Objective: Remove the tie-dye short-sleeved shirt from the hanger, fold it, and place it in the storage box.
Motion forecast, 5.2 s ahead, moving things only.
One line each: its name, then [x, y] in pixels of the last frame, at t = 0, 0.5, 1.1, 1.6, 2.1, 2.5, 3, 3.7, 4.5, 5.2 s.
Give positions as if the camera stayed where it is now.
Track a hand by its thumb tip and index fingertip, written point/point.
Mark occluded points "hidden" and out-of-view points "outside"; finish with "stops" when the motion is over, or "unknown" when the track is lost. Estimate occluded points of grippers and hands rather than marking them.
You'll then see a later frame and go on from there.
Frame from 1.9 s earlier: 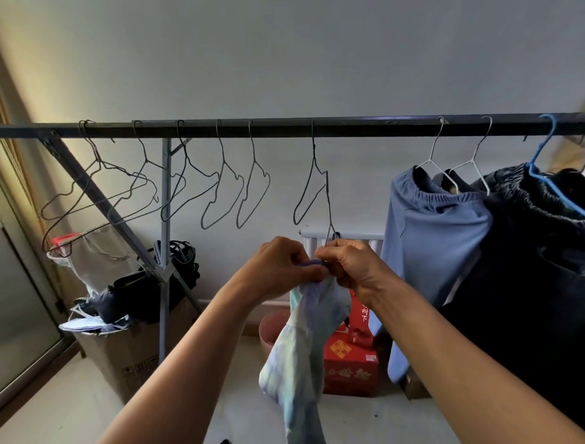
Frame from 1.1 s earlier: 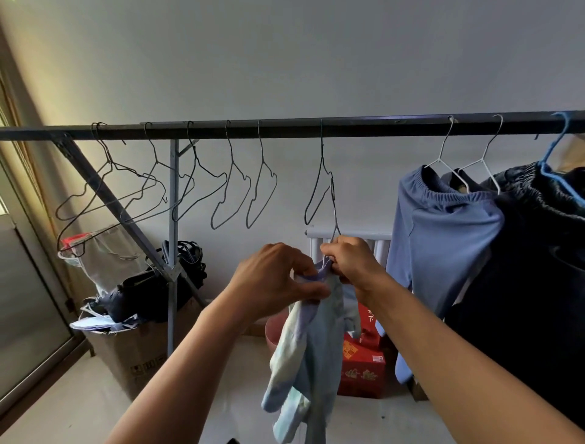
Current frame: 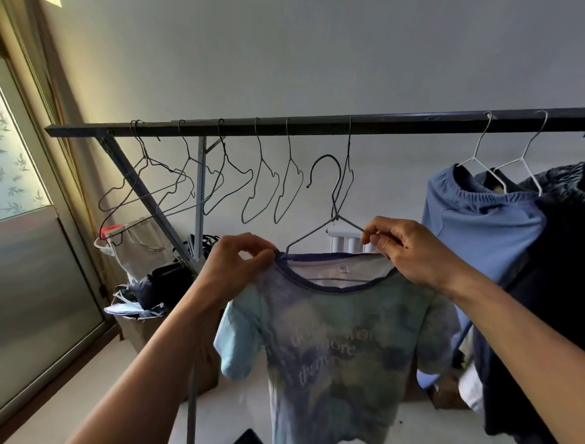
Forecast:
tie-dye short-sleeved shirt: [336, 348] [299, 330] [291, 326] [272, 336] [280, 328] [298, 308] [287, 307] [290, 355] [261, 333] [260, 352]
gray wire hanger: [335, 233] [317, 228] [276, 225] [309, 237] [407, 201] [426, 149] [379, 189] stops
left hand: [269, 252]/[277, 252] [281, 214]/[283, 219] [237, 214]/[239, 221] [245, 224]/[250, 231] [274, 222]/[278, 230] [290, 211]/[295, 216] [295, 203]/[299, 207] [272, 234]/[284, 246] [244, 236]/[233, 244] [207, 243]/[207, 251]
right hand: [370, 233]/[362, 243] [345, 242]/[346, 257] [351, 248]/[362, 255] [378, 206]/[378, 228] [492, 147]/[486, 170] [481, 133]/[477, 145] [403, 200]/[420, 205] [285, 250]/[283, 253] [313, 273]/[312, 272] [319, 258]/[315, 261]

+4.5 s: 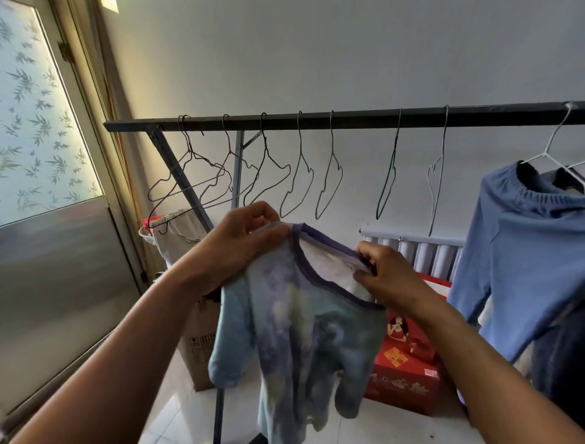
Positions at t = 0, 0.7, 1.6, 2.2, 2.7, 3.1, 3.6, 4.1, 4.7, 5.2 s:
tie-dye short-sleeved shirt: [302, 330] [301, 348] [287, 357] [306, 361] [305, 378] [317, 343] [294, 326] [285, 327] [297, 338] [317, 348]
left hand: [289, 229]/[277, 237] [252, 235]/[251, 243] [229, 244]/[235, 255] [286, 257]/[288, 266] [301, 256]/[316, 270] [325, 274]/[314, 229] [300, 226]/[279, 241] [287, 223]/[282, 242] [304, 213]/[303, 226] [280, 274]/[287, 266]
right hand: [355, 272]/[355, 270] [363, 257]/[359, 259] [347, 266]/[348, 272] [297, 260]/[307, 270] [302, 250]/[304, 264] [307, 257]/[301, 253] [344, 291]/[344, 294] [361, 255]/[360, 259] [307, 308]/[303, 293] [320, 279]/[316, 267]

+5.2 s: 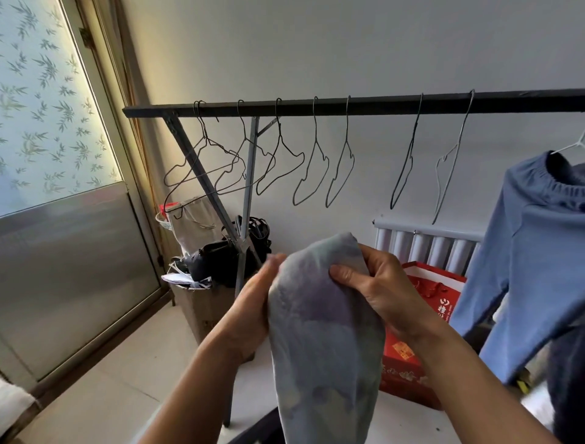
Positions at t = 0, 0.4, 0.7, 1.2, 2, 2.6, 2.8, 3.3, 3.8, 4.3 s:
tie-dye short-sleeved shirt: [324, 334] [327, 324] [330, 347] [314, 344] [319, 326] [335, 344] [338, 336] [320, 329] [306, 367] [246, 367]
left hand: [290, 261]/[298, 253] [309, 277]/[314, 279] [303, 279]/[288, 244] [291, 280]/[291, 280] [299, 286]/[301, 293] [312, 335]/[311, 280] [298, 319]/[307, 279] [286, 282]/[284, 296] [254, 299]/[278, 314] [190, 308]/[216, 327]
right hand: [330, 267]/[326, 255] [330, 269]/[325, 243] [333, 266]/[348, 220] [333, 287]/[331, 281] [339, 296]/[329, 296] [357, 263]/[351, 277] [360, 260]/[349, 278] [359, 274]/[363, 252] [338, 261]/[340, 273] [253, 321]/[250, 320]

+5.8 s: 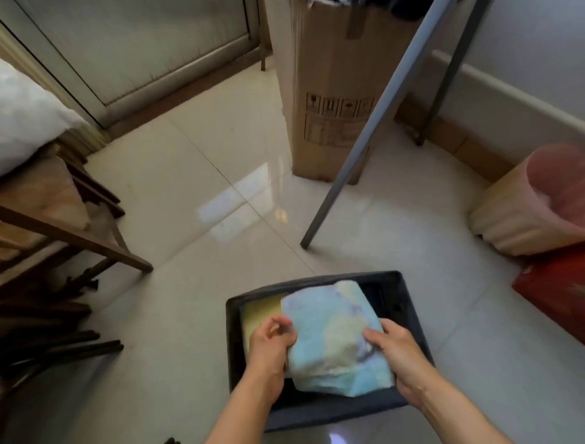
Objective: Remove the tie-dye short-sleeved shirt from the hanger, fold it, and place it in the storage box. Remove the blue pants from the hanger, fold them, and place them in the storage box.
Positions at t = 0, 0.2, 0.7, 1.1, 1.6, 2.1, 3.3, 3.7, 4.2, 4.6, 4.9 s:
tie-dye short-sleeved shirt: [335, 339] [336, 354] [326, 323] [347, 337] stops
left hand: [294, 349]/[294, 331] [304, 359]/[305, 339] [299, 341]/[293, 319] [312, 330]/[311, 317] [492, 342]/[472, 301] unknown
right hand: [364, 337]/[359, 331] [364, 354]/[359, 347] [353, 341]/[360, 327] [355, 341]/[350, 331] outside unknown

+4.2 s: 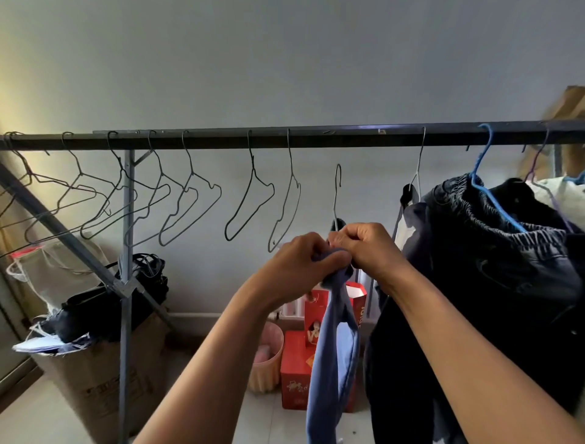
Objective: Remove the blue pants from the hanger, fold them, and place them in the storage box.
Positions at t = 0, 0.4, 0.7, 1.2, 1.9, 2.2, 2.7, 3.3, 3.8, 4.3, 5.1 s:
blue pants: [333, 348] [310, 368] [289, 362] [277, 340] [191, 358] [177, 366] [172, 354] [184, 374] [167, 377] [169, 354] [157, 387]
white wire hanger: [335, 224] [340, 255] [349, 219] [345, 182] [312, 206] stops
left hand: [345, 259]/[329, 265] [336, 311]/[313, 322] [314, 294]/[301, 308] [276, 284]/[253, 285] [200, 271]/[180, 272] [143, 278]/[127, 281] [141, 266]/[128, 254] [179, 262]/[132, 296] [153, 231]/[185, 278] [160, 281]/[150, 256] [122, 284]/[156, 293]
right hand: [327, 236]/[335, 252] [342, 234]/[348, 241] [354, 187]/[366, 199] [349, 185]/[352, 193] [220, 309]/[238, 315] [226, 277]/[249, 289] [206, 266]/[215, 243] [192, 260]/[219, 282] [168, 244]/[178, 278] [180, 260]/[176, 236] [175, 348]/[169, 336]

